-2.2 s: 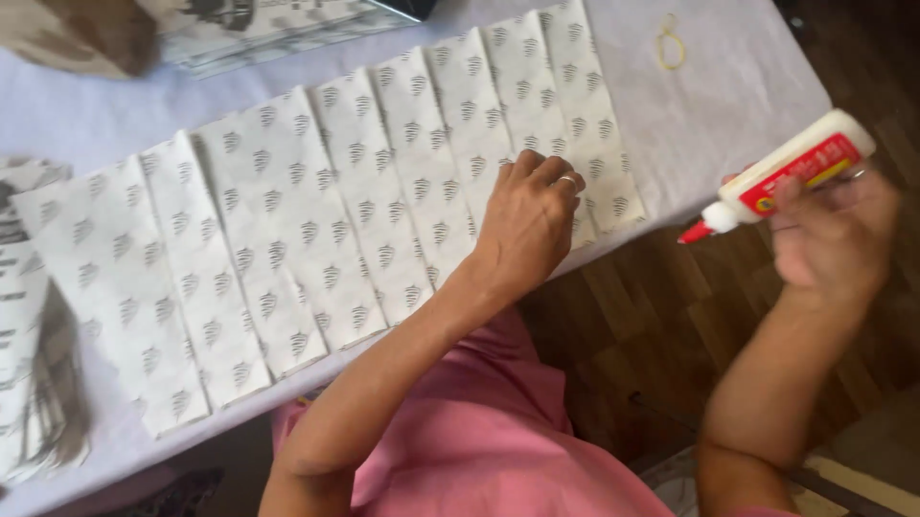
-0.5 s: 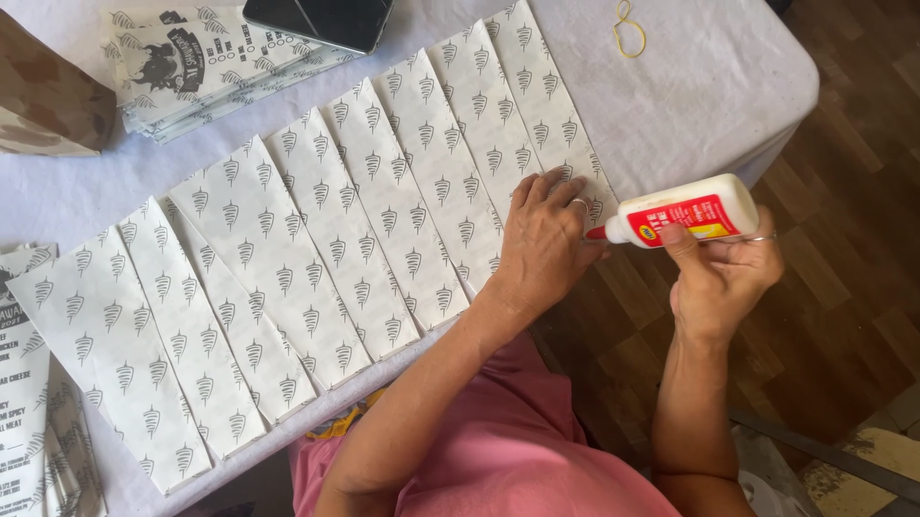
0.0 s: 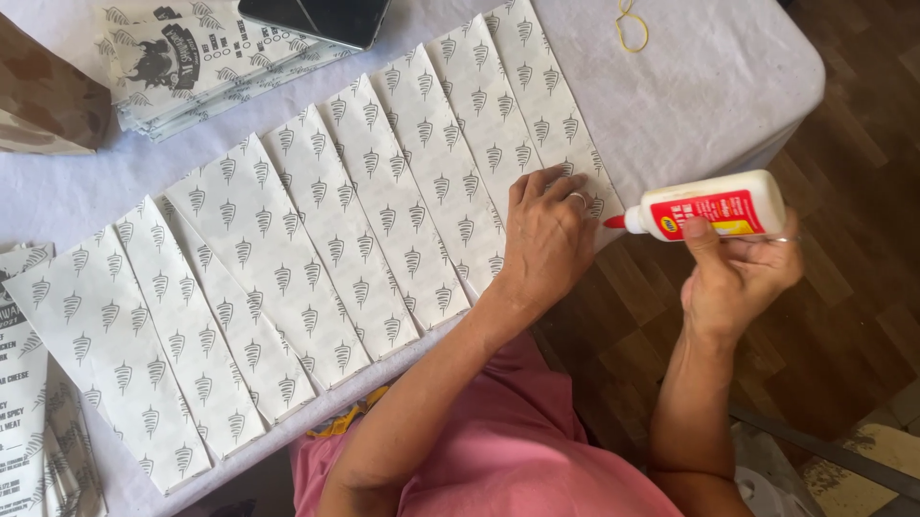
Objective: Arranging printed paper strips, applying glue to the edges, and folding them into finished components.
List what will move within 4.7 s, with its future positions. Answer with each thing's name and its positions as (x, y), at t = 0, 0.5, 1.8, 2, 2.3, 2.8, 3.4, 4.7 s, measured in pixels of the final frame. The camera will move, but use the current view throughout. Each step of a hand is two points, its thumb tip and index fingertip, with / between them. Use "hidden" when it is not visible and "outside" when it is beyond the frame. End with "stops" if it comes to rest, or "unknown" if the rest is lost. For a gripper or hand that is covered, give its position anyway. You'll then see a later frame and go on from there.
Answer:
white glue bottle with red label: (707, 210) (692, 210) (640, 233) (682, 231) (618, 240) (688, 232) (559, 268) (584, 258)
left hand: (593, 224)/(584, 207) (564, 217)/(586, 200) (553, 276)/(538, 243) (551, 260)/(541, 233) (531, 247)/(540, 233) (498, 252)/(503, 247) (507, 313)/(489, 277) (438, 305)/(438, 307)
right hand: (692, 217)/(736, 214) (680, 218)/(726, 207) (624, 249)/(670, 231) (665, 239)/(708, 229) (609, 251)/(648, 238) (680, 240)/(710, 222) (550, 288)/(590, 255) (583, 269)/(609, 238)

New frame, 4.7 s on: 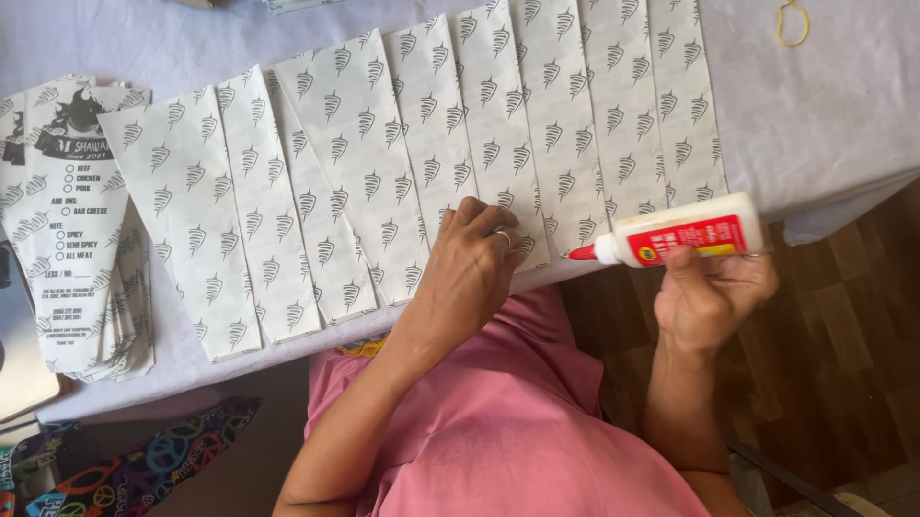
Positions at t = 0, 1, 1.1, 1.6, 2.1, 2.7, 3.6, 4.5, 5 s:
white glue bottle with red label: (681, 234) (606, 244) (587, 246) (644, 240) (533, 259) (557, 250) (524, 246) (509, 256) (549, 241)
left hand: (518, 245)/(516, 247) (506, 252)/(518, 247) (492, 253)/(519, 242) (469, 256)/(472, 253) (463, 304)/(458, 271) (457, 272)/(458, 268) (406, 294)/(407, 274) (405, 293)/(405, 276) (384, 282)/(399, 276)
right hand: (680, 244)/(714, 221) (597, 258)/(637, 244) (582, 261)/(620, 244) (638, 251)/(681, 215) (526, 281)/(562, 247) (548, 271)/(590, 243) (518, 263)/(555, 234) (503, 276)/(542, 243) (539, 252)/(573, 224)

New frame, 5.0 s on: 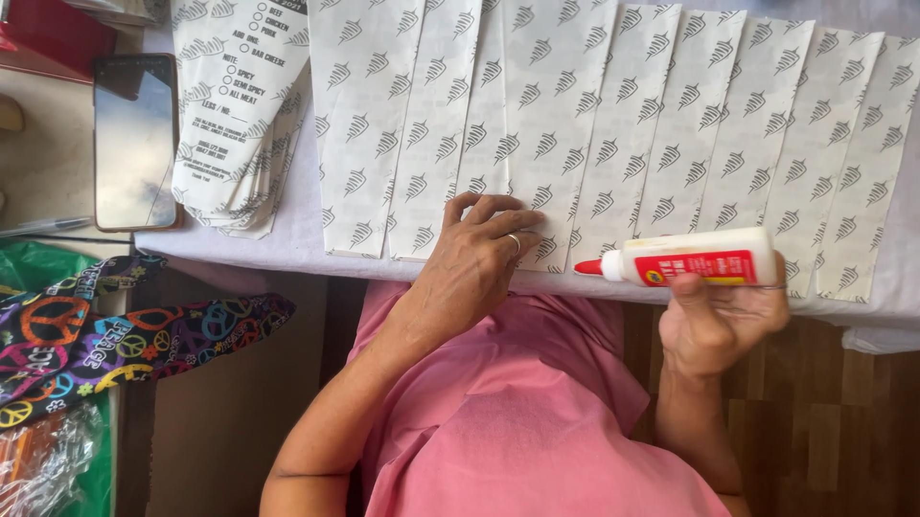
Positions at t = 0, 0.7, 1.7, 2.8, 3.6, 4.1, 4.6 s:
white glue bottle with red label: (693, 261) (726, 246) (573, 244) (567, 243) (488, 230) (533, 227) (493, 230)
left hand: (529, 241)/(540, 240) (507, 246)/(544, 228) (469, 271)/(470, 241) (455, 240)/(465, 239) (406, 279)/(404, 245) (408, 258)/(406, 242) (390, 245)/(403, 243)
right hand: (683, 268)/(722, 255) (720, 253)/(764, 230) (553, 267)/(603, 238) (559, 265)/(607, 238) (485, 254)/(525, 224) (528, 251)/(569, 222) (490, 251)/(529, 222)

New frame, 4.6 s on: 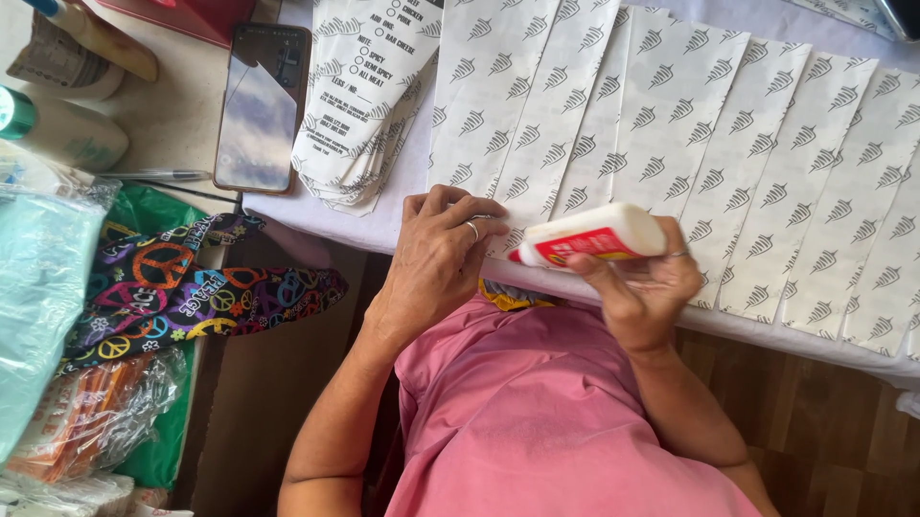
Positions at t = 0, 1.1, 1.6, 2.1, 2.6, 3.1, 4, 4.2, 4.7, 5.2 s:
white glue bottle with red label: (592, 238) (500, 210) (511, 214) (573, 217) outside outside stops
left hand: (489, 238)/(503, 238) (430, 257)/(443, 225) (434, 235)/(446, 222) (421, 228)/(450, 221) (577, 194)/(612, 188) (903, 345)/outside outside/(896, 347) (908, 342)/(890, 339) (892, 328)/outside (885, 321)/outside
right hand: (579, 259)/(623, 236) (488, 235)/(525, 202) (503, 236)/(541, 207) (570, 239)/(608, 210) outside outside outside outside outside outside

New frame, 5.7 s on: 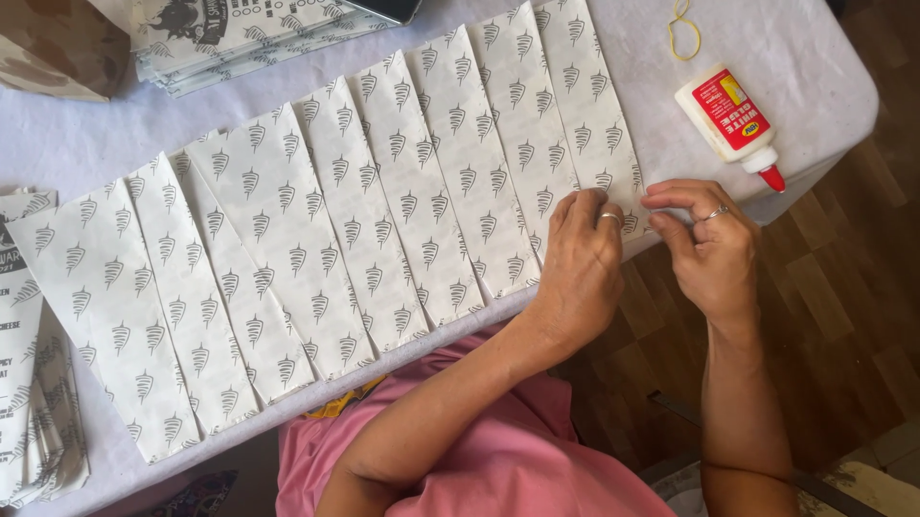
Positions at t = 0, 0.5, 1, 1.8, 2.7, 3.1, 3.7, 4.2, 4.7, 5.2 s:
white printed paper sleeve: (528, 129) (528, 129) (532, 141) (531, 137) (532, 143) (535, 143) (553, 137) (557, 145) stops
white printed paper sleeve: (470, 155) (470, 155) (470, 155) (470, 155) (470, 155) (470, 155) (479, 162) (480, 165) stops
left hand: (591, 256)/(613, 231) (545, 275)/(561, 262) (572, 275)/(562, 280) (561, 266)/(555, 261) (559, 270)/(559, 250) (560, 275)/(566, 262) (516, 304)/(509, 295) (515, 296)/(509, 304) (510, 296)/(502, 285) (525, 283)/(511, 270)
right hand: (655, 208)/(650, 201) (584, 260)/(578, 248) (597, 259)/(594, 257) (577, 244)/(590, 231) (585, 236)/(582, 228) (589, 240)/(578, 231) (540, 289)/(535, 274) (546, 279)/(549, 278) (526, 276)/(542, 257) (545, 267)/(549, 264)

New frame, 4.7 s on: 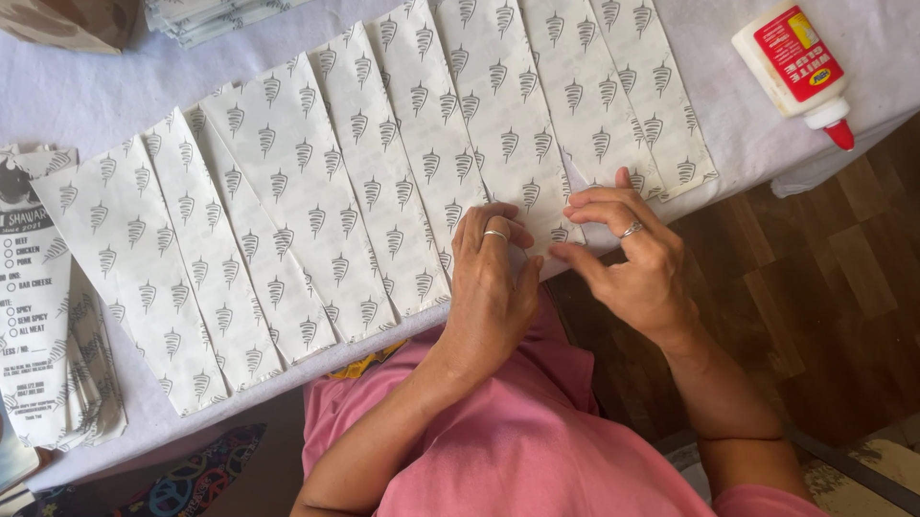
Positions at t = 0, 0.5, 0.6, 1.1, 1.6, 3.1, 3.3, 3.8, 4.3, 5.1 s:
white printed paper sleeve: (434, 138) (434, 138) (434, 138) (434, 138) (440, 152) (454, 154) (453, 154) (446, 158) (465, 141) (471, 141)
white printed paper sleeve: (377, 165) (377, 165) (377, 165) (377, 165) (377, 165) (377, 165) (377, 165) (377, 165) (402, 169) (407, 169)
left hand: (533, 262)/(524, 250) (548, 249)/(535, 234) (541, 250)/(533, 241) (518, 276)/(523, 265) (480, 299)/(468, 282) (480, 283)/(474, 275) (507, 275)/(479, 261) (470, 295)/(477, 277) (487, 295)/(469, 260) (437, 314)/(438, 312)
right hand: (550, 241)/(569, 220) (571, 231)/(576, 227) (574, 228)/(576, 228) (572, 233)/(559, 230) (499, 288)/(489, 272) (511, 259)/(515, 254) (508, 262)/(514, 255) (510, 257)/(509, 253) (508, 261)/(504, 240) (475, 291)/(473, 292)

